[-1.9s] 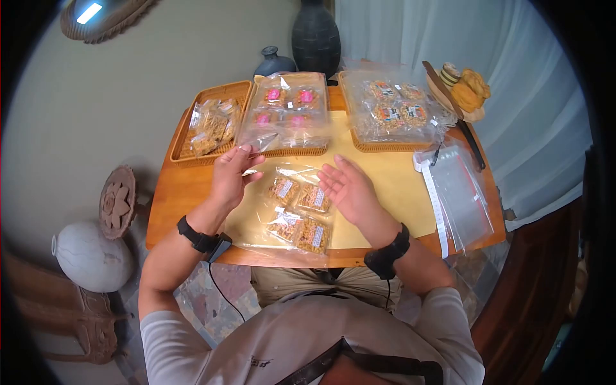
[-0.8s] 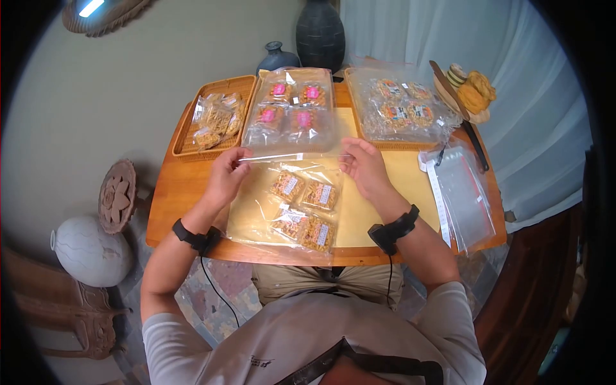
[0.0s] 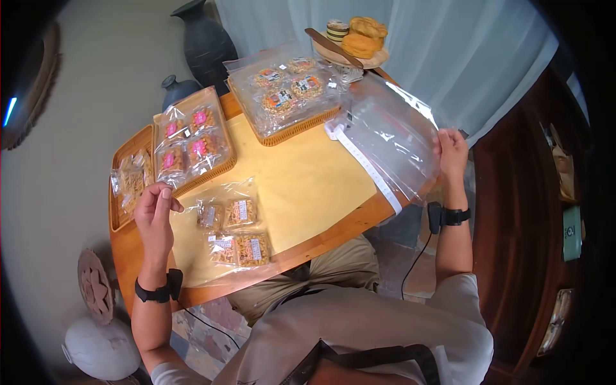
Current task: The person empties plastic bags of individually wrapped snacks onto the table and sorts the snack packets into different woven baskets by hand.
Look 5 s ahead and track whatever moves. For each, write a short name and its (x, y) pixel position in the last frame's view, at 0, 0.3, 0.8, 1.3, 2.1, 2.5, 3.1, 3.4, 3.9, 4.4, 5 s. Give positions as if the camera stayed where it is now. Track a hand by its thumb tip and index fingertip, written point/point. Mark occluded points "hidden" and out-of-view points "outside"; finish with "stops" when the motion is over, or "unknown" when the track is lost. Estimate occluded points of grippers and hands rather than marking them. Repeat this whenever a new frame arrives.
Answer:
empty clear plastic bag: (395, 120) (398, 143) (392, 136) stops
large clear snack bag: (219, 234) (219, 234) (219, 234) (219, 234) (218, 238) (217, 240) (208, 243) (178, 238) (136, 177) (115, 176) (106, 175)
white-label snack packet: (223, 250) (223, 250) (223, 250) (223, 250) (223, 250) (223, 250) (209, 264) (166, 263) hidden hidden hidden
white-label snack packet: (252, 250) (252, 250) (252, 250) (252, 250) (252, 250) (252, 250) (236, 260) (193, 264) hidden hidden hidden
white-label snack packet: (211, 216) (211, 216) (211, 216) (211, 216) (211, 216) (211, 216) (196, 229) (165, 225) hidden hidden hidden
white-label snack packet: (242, 212) (242, 212) (242, 212) (242, 212) (242, 212) (242, 212) (226, 228) (191, 225) hidden hidden hidden
left hand: (165, 190)/(170, 188) (176, 189)/(180, 190) (153, 195)/(140, 176) (127, 173)/(118, 170) (159, 231)/(156, 236) (176, 264)/(175, 263) (153, 257)/(161, 258) (97, 238)/(106, 235) (113, 176)/(100, 168) (91, 181)/(89, 175) (72, 164)/(77, 161)
right hand: (440, 130)/(437, 132) (434, 156)/(449, 145) (337, 183)/(336, 168) (247, 208)/(236, 184) (240, 198)/(248, 195) (237, 210)/(240, 204) (220, 203)/(223, 203) (195, 191)/(198, 192) (144, 146)/(146, 143) (113, 126)/(121, 131) (116, 135)/(131, 137)

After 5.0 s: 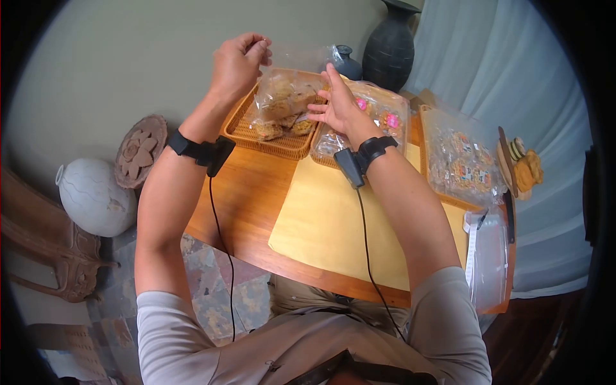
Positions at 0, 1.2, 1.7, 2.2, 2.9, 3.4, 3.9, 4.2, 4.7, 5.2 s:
large clear snack bag: (291, 87) (319, 80) (337, 79) (359, 88) (437, 181) (436, 236) (433, 240) (429, 229) (437, 226) (436, 188)
left hand: (266, 42)/(270, 44) (292, 112)/(282, 102) (299, 115)/(297, 93) (295, 105)/(293, 95) (393, 95)/(389, 80) (464, 165)/(453, 169) (473, 176)/(463, 176) (455, 126)/(445, 127) (451, 116)/(443, 115) (365, 111)/(366, 127)
right hand: (328, 64)/(324, 76) (339, 36)/(333, 32) (362, 33)/(356, 31) (386, 46)/(375, 39) (476, 153)/(459, 128) (464, 209)/(455, 188) (458, 215)/(452, 196) (464, 237)/(465, 222) (476, 223)/(471, 218) (476, 233)/(471, 233)

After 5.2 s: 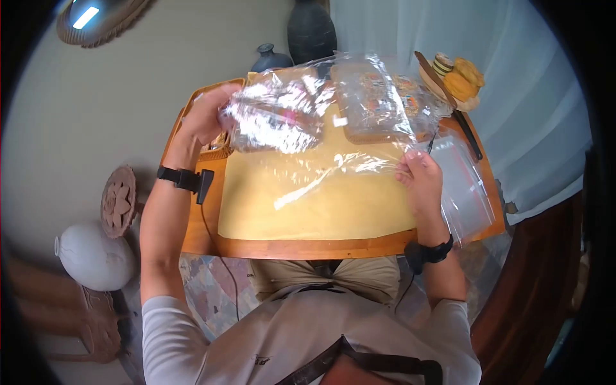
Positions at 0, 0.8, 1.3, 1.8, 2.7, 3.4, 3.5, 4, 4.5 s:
large clear snack bag: (322, 125) (314, 181) (306, 207) (307, 207) (285, 210) (288, 213) (285, 215) (285, 215) (291, 227)
left hand: (238, 94)/(248, 105) (249, 211)/(244, 218) (295, 214)/(297, 189) (301, 190)/(301, 170) (281, 182)/(292, 187) (272, 266)/(273, 246) (269, 267)/(272, 244) (268, 264)/(275, 241) (248, 230)/(254, 219)
right hand: (405, 154)/(401, 156) (381, 215)/(381, 204) (371, 232)/(369, 218) (369, 224)/(365, 212) (308, 235)/(300, 210) (322, 172)/(310, 155) (324, 179)/(320, 169) (346, 192)/(326, 179) (342, 226)/(345, 208)

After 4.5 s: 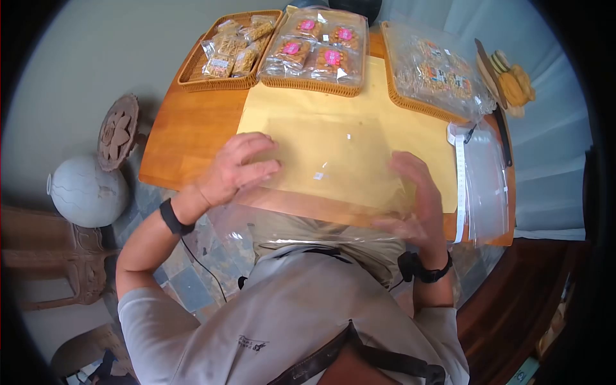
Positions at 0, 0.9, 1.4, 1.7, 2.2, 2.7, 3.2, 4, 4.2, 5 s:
large clear snack bag: (322, 183) (329, 141) (333, 139) (339, 153) (438, 169) (478, 189) (484, 194) (487, 167) stops
clear-wrapped snack packet: hidden hidden hidden hidden hidden hidden hidden (222, 22) (222, 22) (233, 14)
left hand: (266, 177)/(276, 164) (273, 152)/(260, 154) (292, 160)/(304, 146) (295, 141)/(309, 124) (451, 114)/(445, 117) (490, 181)/(503, 167) (486, 194)/(492, 179) (232, 34)/(226, 22) (225, 47)/(224, 40) (230, 10)/(227, 10)
right hand: (384, 196)/(393, 177) (377, 175)/(387, 184) (378, 178)/(387, 178) (380, 182)/(387, 164) (482, 211)/(494, 200) (499, 224)/(506, 219) (504, 228)/(513, 224) (315, 98)/(313, 87) (299, 101)/(304, 76) (279, 15)/(282, 16)

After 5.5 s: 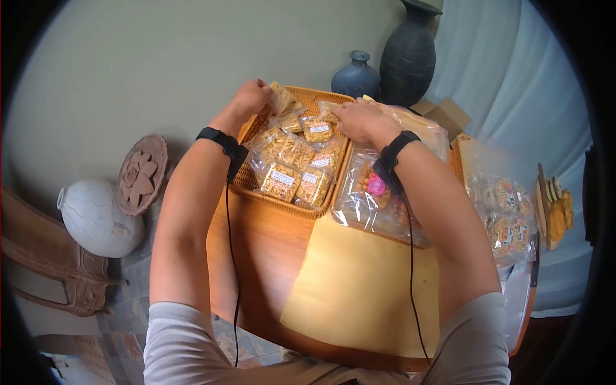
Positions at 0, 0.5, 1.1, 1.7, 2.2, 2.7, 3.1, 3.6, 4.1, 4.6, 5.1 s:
white-label snack packet: (280, 182) (280, 182) (279, 185) (302, 262) (337, 296) stops
white-label snack packet: (313, 187) (313, 187) (309, 193) (389, 287) (408, 296) (408, 296) (408, 296) hidden hidden hidden hidden
white-label snack packet: (317, 129) (317, 129) (317, 129) (317, 129) (317, 129) (317, 129) (317, 129) (317, 129) (323, 133) (309, 158) (309, 158)
white-label snack packet: (325, 158) (325, 158) (325, 158) (325, 158) (325, 158) (317, 170) (312, 163) (393, 293) (398, 302) stops
clear-wrapped snack packet: (295, 152) (295, 152) (294, 151) (337, 229) (367, 260) stops
clear-wrapped snack packet: (269, 145) (269, 145) (273, 150) (303, 219) (326, 248) stops
white-label snack packet: hidden hidden hidden (268, 179) (268, 179) (280, 175) (295, 277) (286, 278) stops
left hand: (271, 89)/(268, 92) (293, 128)/(275, 121) (281, 175)/(283, 124) (302, 253)/(319, 194) (310, 198)/(303, 176) (280, 190)/(276, 150) (291, 290)/(301, 260) (298, 134)/(290, 112) (322, 138)/(311, 111) (330, 135)/(322, 113) (309, 106)/(287, 95)
right hand: (344, 123)/(334, 109) (332, 116)/(340, 115) (306, 191)/(309, 164) (392, 280)/(380, 269) (372, 217)/(375, 209) (322, 186)/(321, 156) (318, 159)/(314, 134) (399, 288)/(387, 272) (389, 277)/(383, 263) (392, 284)/(386, 263) (398, 287)/(392, 263)

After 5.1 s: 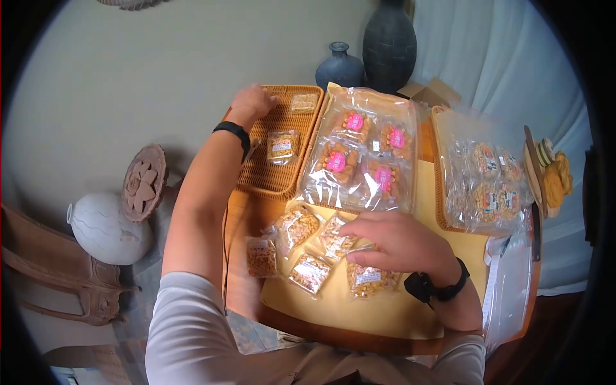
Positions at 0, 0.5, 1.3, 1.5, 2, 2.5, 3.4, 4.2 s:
white-label snack packet: (282, 147) (282, 147) (282, 147) (282, 147) (286, 147) (293, 132) stops
clear-wrapped snack packet: hidden (267, 129) (266, 131) (268, 129) (254, 121) stops
white-label snack packet: (242, 148) (242, 148) (242, 148) (242, 148) hidden hidden (241, 142) (235, 160)
left hand: (276, 100)/(257, 93) (266, 128)/(258, 122) (279, 113)/(261, 110) (271, 136)/(260, 126) (288, 162)/(297, 134) (297, 122)/(278, 117) (248, 146)/(228, 128) (243, 160)/(230, 155)
right hand: (354, 258)/(348, 233) (363, 256)/(358, 230) (365, 256)/(361, 230) (362, 260)/(357, 234) (365, 263)/(361, 236) (362, 265)/(359, 238) (361, 273)/(355, 242) (359, 268)/(350, 242)

